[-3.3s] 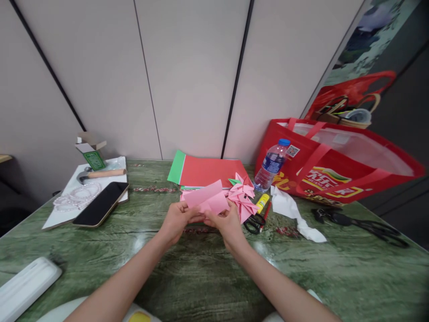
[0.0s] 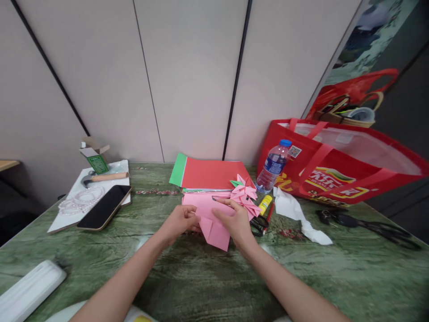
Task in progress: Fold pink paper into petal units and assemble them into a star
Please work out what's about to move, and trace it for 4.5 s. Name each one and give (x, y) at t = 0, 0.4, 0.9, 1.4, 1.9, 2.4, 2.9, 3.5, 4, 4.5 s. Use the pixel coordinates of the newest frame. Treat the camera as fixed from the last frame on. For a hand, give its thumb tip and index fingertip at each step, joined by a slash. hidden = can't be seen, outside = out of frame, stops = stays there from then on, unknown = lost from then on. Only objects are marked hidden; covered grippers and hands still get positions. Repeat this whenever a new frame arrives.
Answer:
pink paper sheet: (213, 224) (206, 225) (205, 223) (203, 223) (203, 224) (203, 228) (203, 229) (202, 230) (203, 238) (204, 238)
left hand: (206, 219)/(202, 219) (202, 210)/(200, 212) (206, 215)/(198, 224) (203, 215)/(190, 222) (203, 218)/(186, 220) (203, 220)/(189, 222) (205, 220)/(188, 222) (204, 221)/(190, 223) (207, 228)/(190, 227) (206, 227)/(191, 226)
right hand: (214, 209)/(217, 202) (208, 215)/(209, 213) (211, 211)/(208, 207) (213, 216)/(205, 206) (207, 217)/(212, 210) (206, 222)/(211, 213) (206, 225)/(210, 214) (204, 225)/(207, 218) (205, 217)/(206, 218) (203, 220)/(206, 219)

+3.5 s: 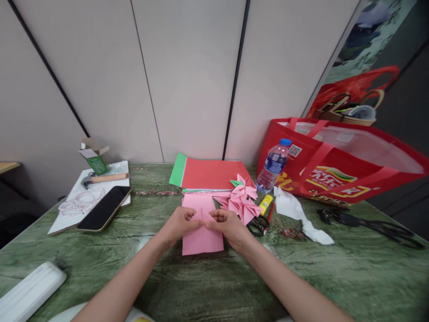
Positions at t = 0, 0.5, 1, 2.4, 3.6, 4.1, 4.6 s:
pink paper sheet: (202, 231) (203, 239) (204, 239) (205, 236) (195, 228) (190, 217) (203, 215)
left hand: (205, 222)/(190, 224) (207, 228)/(191, 227) (206, 227)/(191, 227) (206, 224)/(189, 223) (196, 206)/(190, 214) (186, 196)/(181, 204) (198, 205)/(196, 207)
right hand: (204, 226)/(207, 218) (205, 217)/(206, 218) (203, 220)/(206, 219) (207, 217)/(209, 220) (211, 219)/(212, 225) (214, 210)/(213, 214) (213, 211)/(212, 212)

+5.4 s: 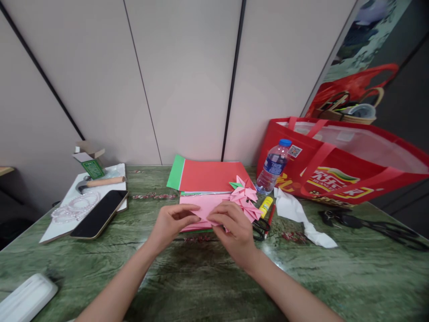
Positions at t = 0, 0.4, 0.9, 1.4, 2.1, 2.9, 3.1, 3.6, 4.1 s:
pink paper sheet: (204, 216) (207, 203) (208, 201) (209, 202) (211, 204) (210, 206) (210, 205) (208, 206) (207, 207)
right hand: (215, 220)/(207, 221) (214, 216)/(209, 216) (211, 212)/(212, 220) (212, 212)/(215, 221) (214, 212)/(227, 213) (213, 214)/(211, 210) (213, 214)/(211, 211) (211, 219)/(208, 214) (210, 218)/(207, 215)

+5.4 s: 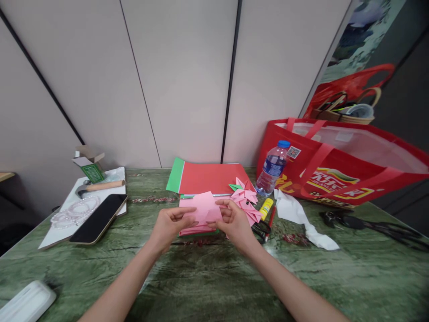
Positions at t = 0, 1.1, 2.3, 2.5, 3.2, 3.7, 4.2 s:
pink paper sheet: (205, 209) (210, 230) (206, 234) (205, 236) (197, 251) (197, 252) (200, 255)
left hand: (198, 219)/(197, 208) (203, 235)/(208, 217) (207, 223)/(206, 230) (206, 221)/(206, 230) (206, 234)/(203, 240) (209, 236)/(202, 243) (211, 250)/(212, 250)
right hand: (214, 223)/(219, 205) (208, 234)/(210, 206) (209, 221)/(210, 219) (209, 221)/(210, 220) (210, 243)/(207, 242) (208, 249)/(207, 227) (207, 250)/(212, 231)

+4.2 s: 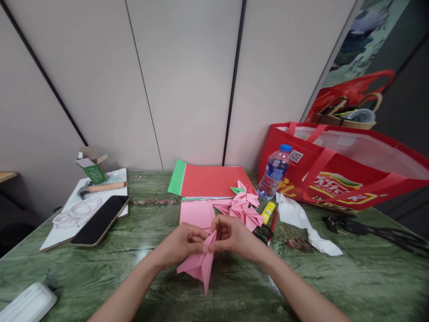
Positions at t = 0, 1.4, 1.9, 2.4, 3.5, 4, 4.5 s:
pink paper sheet: (202, 259) (204, 253) (204, 253) (206, 252) (211, 254) (215, 262) (201, 238)
left hand: (214, 254)/(214, 254) (215, 241)/(195, 245) (214, 240)/(194, 243) (213, 241)/(197, 243) (216, 238)/(200, 244) (210, 227)/(205, 237) (197, 213)/(190, 226)
right hand: (210, 254)/(214, 234) (209, 239)/(208, 229) (208, 238)/(208, 230) (208, 230)/(212, 225) (208, 227)/(212, 233) (206, 236)/(210, 242) (210, 232)/(214, 238)

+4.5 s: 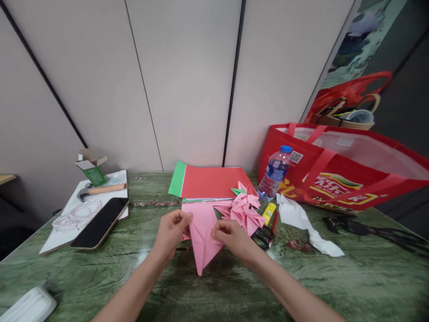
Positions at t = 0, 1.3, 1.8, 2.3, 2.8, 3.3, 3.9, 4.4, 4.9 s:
pink paper sheet: (203, 241) (201, 231) (202, 235) (205, 233) (207, 239) (207, 238) (206, 235) (206, 243) (207, 243)
left hand: (198, 215)/(191, 228) (203, 219)/(203, 222) (204, 219)/(201, 229) (206, 222)/(205, 231) (205, 230)/(206, 216) (205, 232)/(206, 226) (204, 230)/(200, 240) (210, 230)/(197, 240) (209, 230)/(204, 232)
right hand: (212, 234)/(216, 240) (209, 236)/(209, 230) (210, 232)/(208, 226) (212, 222)/(210, 222) (209, 238)/(211, 225) (211, 238)/(213, 231) (209, 231)/(212, 232) (211, 233)/(214, 232) (212, 236)/(214, 231)

